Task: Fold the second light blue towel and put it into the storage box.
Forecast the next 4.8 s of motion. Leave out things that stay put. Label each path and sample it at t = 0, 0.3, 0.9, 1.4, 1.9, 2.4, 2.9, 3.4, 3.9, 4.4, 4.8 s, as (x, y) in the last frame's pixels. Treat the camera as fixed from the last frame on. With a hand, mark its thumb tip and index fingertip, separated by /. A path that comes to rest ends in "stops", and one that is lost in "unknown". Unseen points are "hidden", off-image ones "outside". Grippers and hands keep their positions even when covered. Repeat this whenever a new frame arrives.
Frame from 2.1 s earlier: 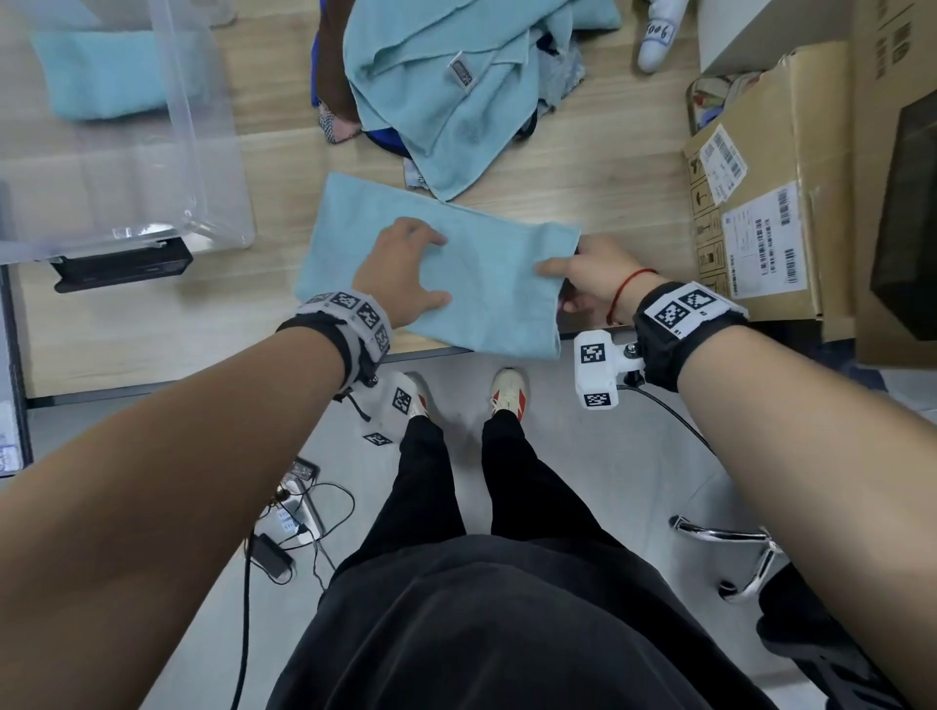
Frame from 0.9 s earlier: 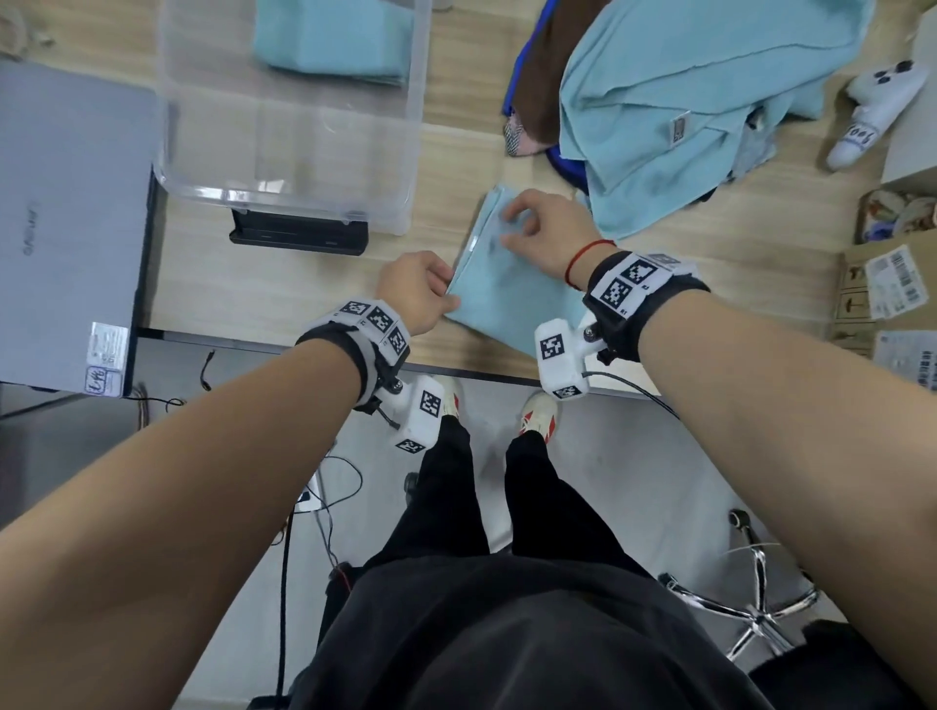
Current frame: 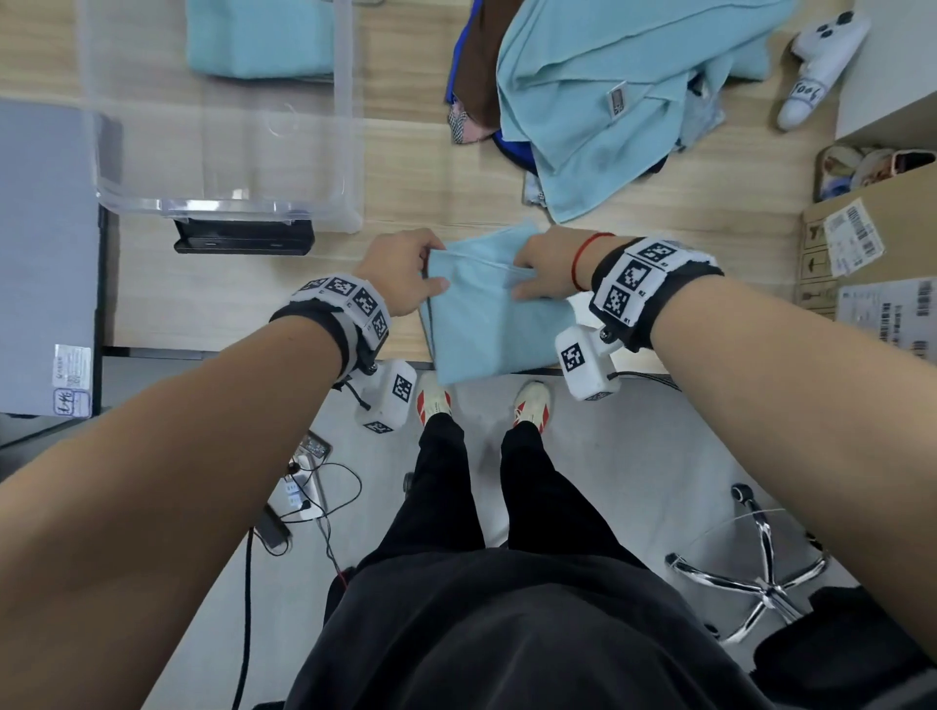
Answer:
light blue towel: (490, 305) (499, 303) (495, 302) (492, 303) (489, 305) (499, 280) (506, 281) (506, 284) (511, 287) (509, 279) (510, 277)
left hand: (446, 278)/(440, 250) (435, 255)/(434, 244) (425, 253)/(422, 250) (411, 247)/(417, 245) (442, 259)/(433, 226) (458, 301)/(468, 229) (442, 359)/(468, 245) (478, 393)/(485, 278) (474, 366)/(487, 294) (469, 302)/(445, 311) (471, 265)/(423, 295)
right hand: (513, 291)/(534, 280) (529, 297)/(532, 263) (529, 258)/(531, 232) (524, 240)/(529, 222) (498, 245)/(507, 209) (514, 281)/(529, 214) (544, 334)/(553, 255) (524, 373)/(520, 319) (534, 329)/(543, 313) (545, 314)/(559, 307) (546, 255)/(573, 272)

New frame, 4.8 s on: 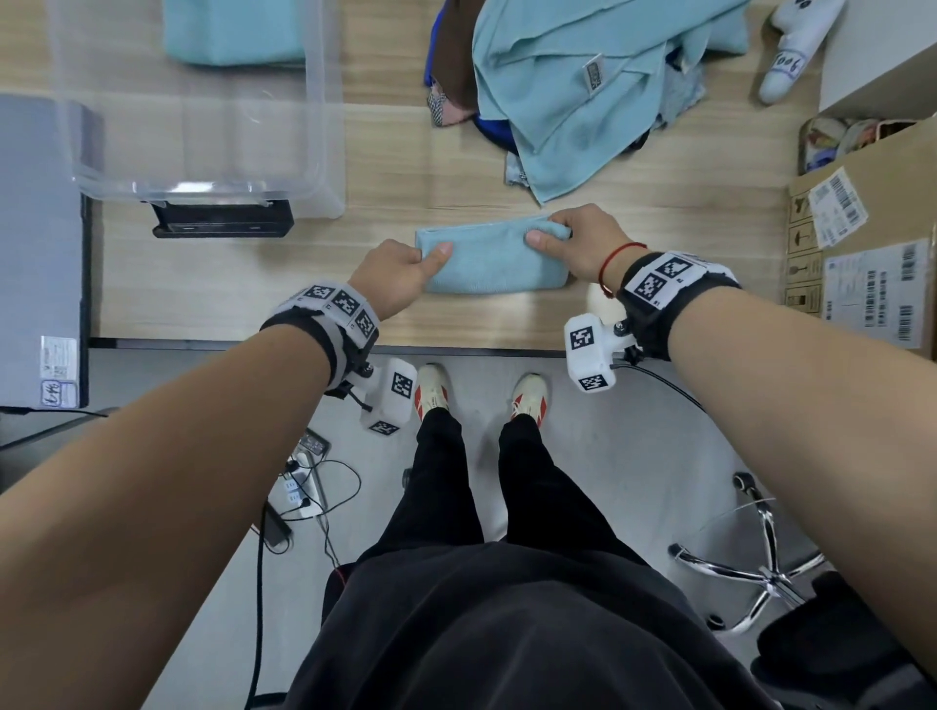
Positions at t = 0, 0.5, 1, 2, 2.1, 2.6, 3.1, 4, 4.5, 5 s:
light blue towel: (492, 256) (486, 256) (473, 254) (478, 263) (476, 265) (493, 235) (382, 49) outside outside (240, 2)
left hand: (452, 245)/(404, 275) (430, 238)/(405, 270) (425, 242)/(403, 265) (452, 223)/(442, 232) (440, 233)/(446, 236) (487, 169)/(504, 162) outside outside outside (152, 11)/(204, 26)
right hand: (528, 234)/(555, 249) (516, 220)/(540, 217) (468, 275)/(458, 227) (498, 285)/(512, 229) (498, 285)/(511, 230) (520, 237)/(547, 242) (451, 17)/(491, 18) outside outside (277, 8)/(284, 29)

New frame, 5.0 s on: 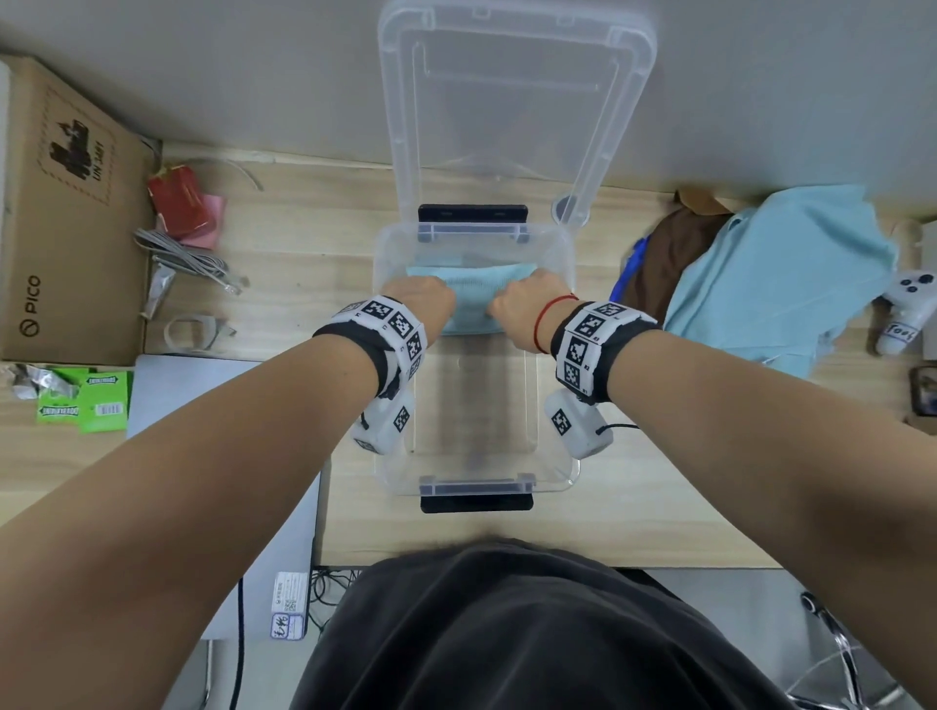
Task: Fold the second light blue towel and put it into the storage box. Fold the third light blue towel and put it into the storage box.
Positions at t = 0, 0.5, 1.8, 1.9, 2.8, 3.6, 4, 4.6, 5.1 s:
light blue towel: (471, 296) (476, 297) (443, 293) stops
light blue towel: (783, 275) (783, 275) (789, 283) (796, 282) (854, 377) (768, 471) (820, 437) (856, 411) (865, 438)
left hand: (414, 315)/(439, 311) (420, 315)/(427, 297) (733, 365)/(704, 331) (734, 345)/(721, 349) outside outside outside/(779, 442) (872, 402)/(824, 471) (929, 372)/(853, 456)
right hand: (516, 316)/(510, 320) (529, 310)/(520, 307) (777, 371)/(765, 339) (781, 371)/(773, 337) outside outside outside outside outside

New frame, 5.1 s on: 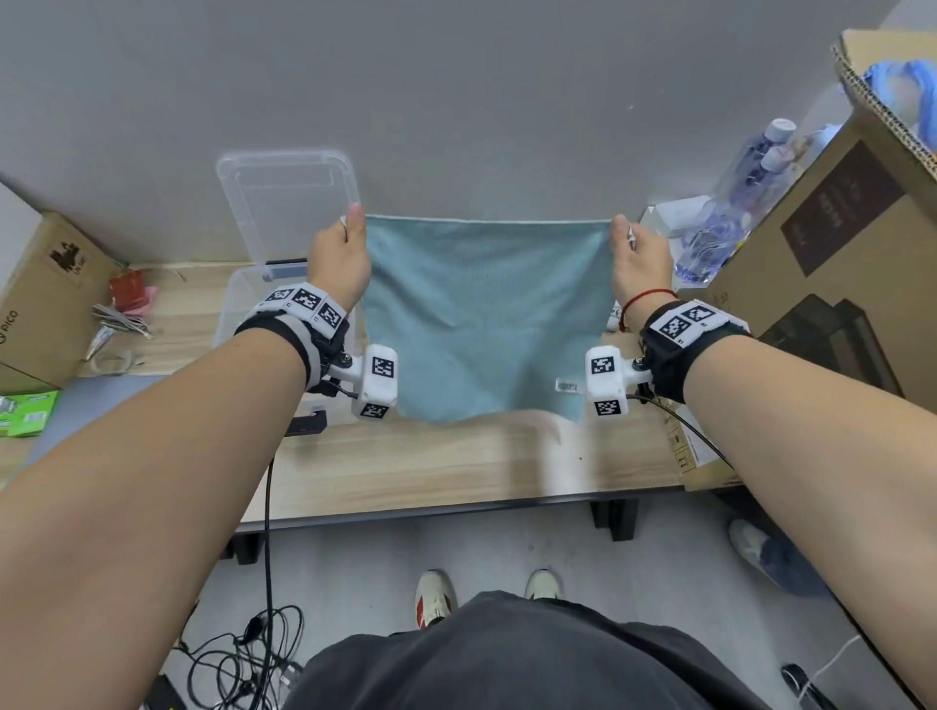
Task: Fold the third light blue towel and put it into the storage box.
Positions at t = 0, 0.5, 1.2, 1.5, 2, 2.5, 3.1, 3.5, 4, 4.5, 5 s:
light blue towel: (486, 315) (488, 309) (482, 454) (482, 446) (480, 448) (478, 446) (481, 441) (486, 442) (485, 441) (503, 442) (467, 441)
left hand: (356, 205)/(350, 249) (366, 268)/(373, 312) (393, 435)/(384, 470) (391, 412)/(385, 441) (387, 413)/(381, 431) (387, 413)/(380, 423) (487, 479)/(462, 415) (490, 489)/(470, 414) (510, 490)/(511, 429) (526, 489)/(529, 429) (418, 482)/(425, 473)
right hand: (617, 218)/(624, 255) (615, 264)/(614, 304) (570, 430)/(587, 451) (562, 397)/(572, 414) (549, 393)/(555, 399) (550, 388)/(568, 401) (503, 476)/(507, 426) (550, 465)/(580, 416) (550, 455)/(562, 450) (557, 429)/(573, 440) (487, 416)/(495, 420)

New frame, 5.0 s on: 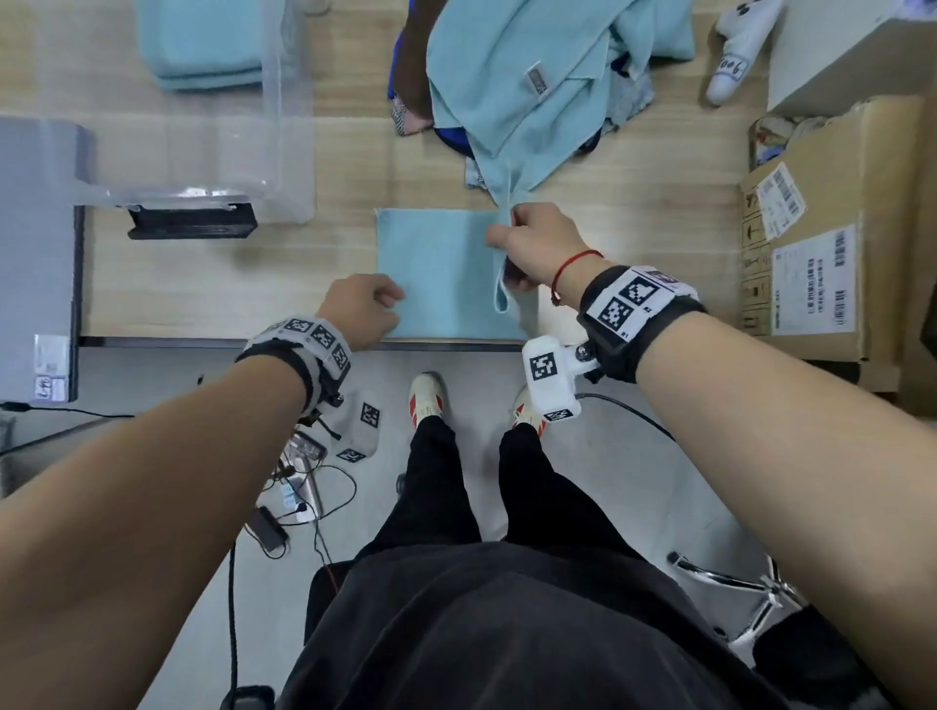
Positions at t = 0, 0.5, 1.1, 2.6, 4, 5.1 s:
light blue towel: (457, 272) (433, 264) (433, 267) (495, 269) (496, 256) (492, 257)
left hand: (391, 314)/(402, 303) (368, 294)/(384, 288) (390, 320)/(376, 289) (451, 359)/(456, 298) (441, 231)/(414, 257) (469, 242)/(427, 228)
right hand: (490, 237)/(501, 243) (397, 266)/(405, 271) (383, 251)/(399, 264) (497, 319)/(494, 308) (549, 226)/(559, 260) (514, 275)/(533, 220)

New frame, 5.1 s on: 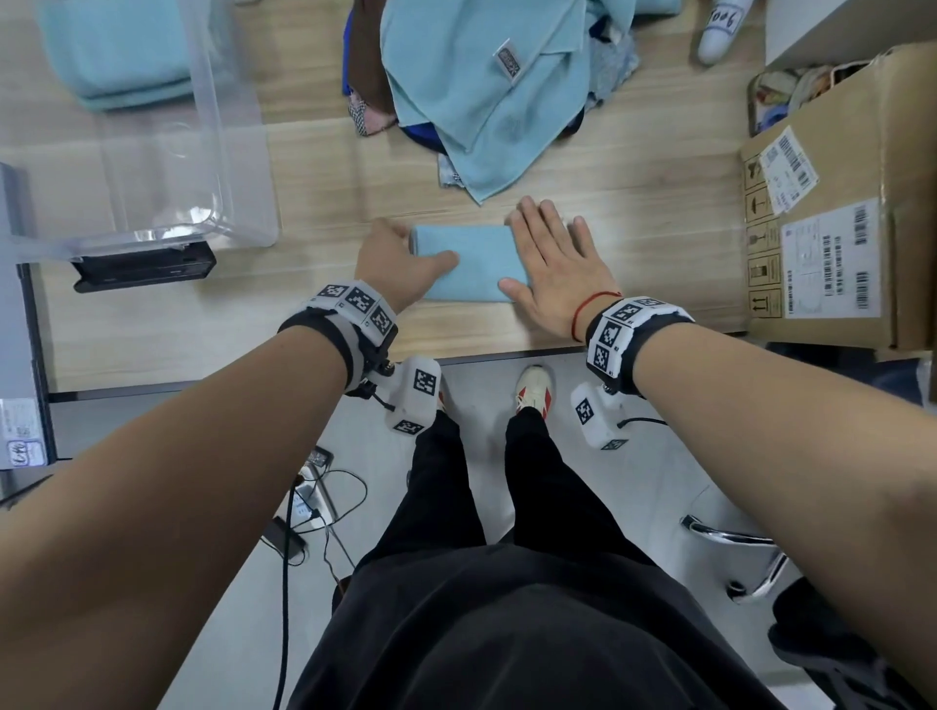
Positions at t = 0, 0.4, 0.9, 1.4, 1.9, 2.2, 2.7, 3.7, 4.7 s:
light blue towel: (480, 262) (482, 264) (519, 240) (365, 109) outside outside (73, 3) (100, 9) outside
left hand: (453, 249)/(406, 236) (446, 215)/(426, 237) (509, 202)/(489, 204) (261, 45)/(244, 63) outside outside outside (55, 67)/(65, 36) outside
right hand: (505, 279)/(520, 216) (506, 282)/(517, 218) (538, 270)/(527, 190) (476, 107)/(493, 62) outside outside outside (161, 22)/(173, 26) outside

